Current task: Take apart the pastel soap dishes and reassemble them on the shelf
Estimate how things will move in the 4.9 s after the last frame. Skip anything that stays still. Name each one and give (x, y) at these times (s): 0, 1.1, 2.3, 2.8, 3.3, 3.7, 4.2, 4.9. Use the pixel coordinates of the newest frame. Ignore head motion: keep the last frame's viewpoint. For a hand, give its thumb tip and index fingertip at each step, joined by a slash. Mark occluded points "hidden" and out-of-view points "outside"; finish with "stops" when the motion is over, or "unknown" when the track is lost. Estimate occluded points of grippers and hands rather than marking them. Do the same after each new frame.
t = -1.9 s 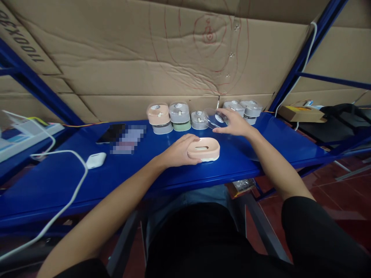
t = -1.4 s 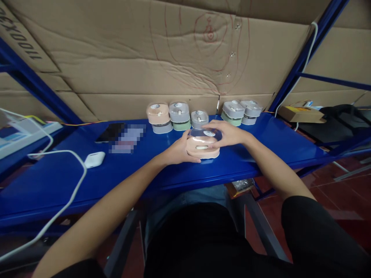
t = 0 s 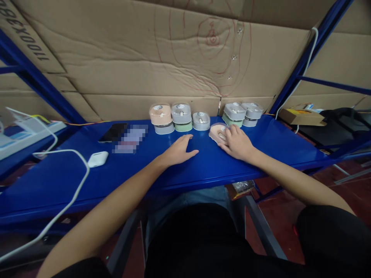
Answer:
peach soap dish: (219, 134) (220, 121) stops
gray soap dish: (201, 121) (200, 124) (202, 145) (187, 135) (200, 137) (203, 148) (204, 148) (201, 147)
clear plastic lid: (219, 131) (218, 116) stops
clear plastic lid: (201, 118) (200, 120) (219, 131) (219, 134) (221, 134) (219, 134) (212, 128) (200, 142)
left hand: (198, 151)/(195, 137) (198, 151)/(196, 138) (202, 155)/(201, 148) (188, 139)/(182, 138) (196, 145)/(194, 141) (200, 159)/(197, 147) (201, 161)/(196, 130) (199, 160)/(195, 133)
right hand: (217, 144)/(220, 133) (199, 135)/(200, 123) (216, 141)/(217, 130) (218, 145)/(218, 133) (218, 145)/(217, 133) (217, 146)/(217, 134) (211, 141)/(206, 123) (201, 155)/(193, 135)

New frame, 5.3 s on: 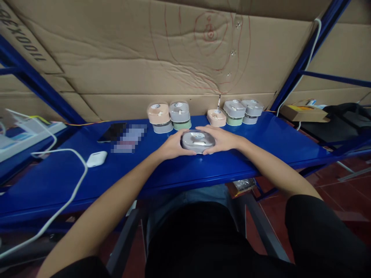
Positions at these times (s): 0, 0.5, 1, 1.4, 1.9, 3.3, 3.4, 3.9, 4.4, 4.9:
gray soap dish: (198, 142) (213, 106) (215, 109) (218, 110) stops
gray soap dish: (180, 112) (180, 112) (180, 112) (180, 112) (182, 114) (201, 145) (201, 144) (182, 134) (200, 142) (201, 145)
clear plastic lid: (198, 139) (213, 102) (215, 105) (218, 106) stops
clear plastic lid: (180, 108) (180, 108) (180, 108) (180, 108) (182, 110) (213, 128) (216, 131) stops
left hand: (197, 154)/(192, 132) (190, 135)/(182, 120) (192, 139)/(187, 127) (189, 137)/(185, 130) (174, 126)/(173, 126) (199, 157)/(201, 148) (199, 152)/(199, 148) (185, 141)/(177, 140) (199, 153)/(195, 146) (198, 160)/(196, 148)
right hand: (202, 155)/(192, 129) (209, 113)/(218, 98) (208, 109)/(219, 102) (186, 122)/(186, 100) (190, 123)/(182, 110) (211, 134)/(212, 129) (217, 142)/(214, 129) stops

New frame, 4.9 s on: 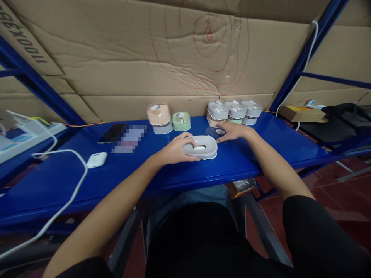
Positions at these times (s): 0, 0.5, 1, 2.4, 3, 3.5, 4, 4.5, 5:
gray soap dish: (201, 146) (201, 147) (201, 147) (197, 137) (197, 135) (197, 135) (199, 130) (201, 125) (200, 121)
clear plastic lid: (216, 132) (216, 132) (216, 132) (197, 134) (196, 132) (197, 132) (199, 127) (201, 122) (200, 117)
left hand: (198, 160)/(196, 149) (199, 161)/(195, 138) (200, 160)/(197, 140) (195, 146)/(189, 129) (200, 148)/(190, 124) (198, 146)/(191, 126) (199, 145)/(200, 135) (193, 142)/(193, 136) (190, 132)/(188, 116)
right hand: (216, 143)/(214, 131) (216, 143)/(215, 130) (216, 143)/(215, 129) (197, 139)/(201, 128) (195, 139)/(203, 125) (195, 137)/(204, 126) unknown

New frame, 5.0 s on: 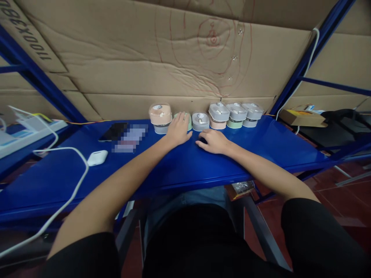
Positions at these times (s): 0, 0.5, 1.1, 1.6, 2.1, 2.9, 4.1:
green soap dish: (184, 121) (185, 143) (199, 147) (196, 141) (181, 136) (197, 148) (196, 149)
clear plastic lid: (184, 117) (185, 139) (199, 141) (214, 128) (215, 134) (216, 133) (196, 144)
left hand: (190, 133)/(189, 117) (191, 145)/(181, 130) (197, 160)/(194, 131) (191, 152)/(193, 147) (183, 144)/(178, 140) (193, 163)/(194, 152) (195, 162)/(193, 133)
right hand: (196, 142)/(200, 141) (196, 136)/(197, 130) (197, 155)/(191, 130) (209, 133)/(209, 130) (212, 145)/(213, 131) (214, 145)/(214, 132) (198, 157)/(188, 137)

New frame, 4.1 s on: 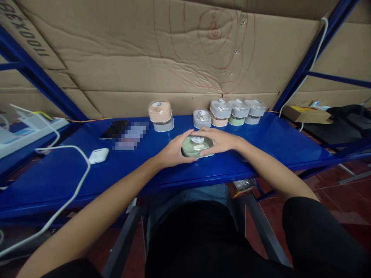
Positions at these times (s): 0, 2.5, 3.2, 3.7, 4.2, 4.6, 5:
green soap dish: (197, 147) (203, 110) stops
peach soap dish: (160, 112) (172, 106) (195, 145) (202, 146) (201, 146) (201, 143) (185, 132)
clear plastic lid: (198, 142) (203, 106) stops
clear plastic lid: (159, 107) (170, 102) (195, 140) (216, 131) stops
left hand: (196, 160)/(194, 130) (175, 122)/(162, 97) (194, 159)/(195, 131) (196, 159)/(203, 148) (195, 157)/(204, 147) (194, 153)/(202, 146) (185, 140)/(184, 136)

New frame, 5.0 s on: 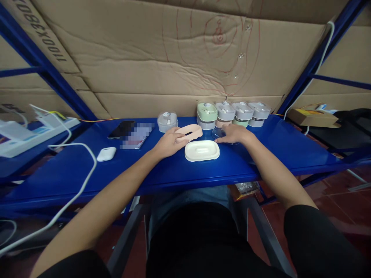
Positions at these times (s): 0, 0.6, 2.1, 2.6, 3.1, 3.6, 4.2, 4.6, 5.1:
peach soap dish: (188, 133) (204, 143) (199, 146) (187, 135) (189, 127) (190, 120) stops
gray soap dish: (168, 122) (168, 122) (168, 122) (168, 122) (168, 122) (168, 122) (169, 120) (169, 132) (203, 145)
clear plastic lid: (219, 133) (220, 133) (198, 142) (186, 132) (188, 124) (189, 117) stops
clear plastic lid: (168, 118) (168, 118) (168, 118) (168, 118) (168, 118) (168, 118) (168, 116) (169, 128) (203, 140)
left hand: (189, 141)/(187, 138) (198, 155)/(200, 148) (200, 158)/(194, 131) (189, 145)/(174, 135) (195, 136)/(179, 129) (191, 128)/(185, 124) (175, 124)/(168, 116) (168, 143)/(166, 123) (202, 157)/(203, 130)
right hand: (215, 141)/(223, 134) (217, 142)/(221, 132) (197, 156)/(189, 135) (210, 121)/(205, 126) (213, 117)/(210, 127) (212, 117)/(212, 129) (210, 119)/(213, 131) (208, 121)/(212, 131) (201, 156)/(193, 131)

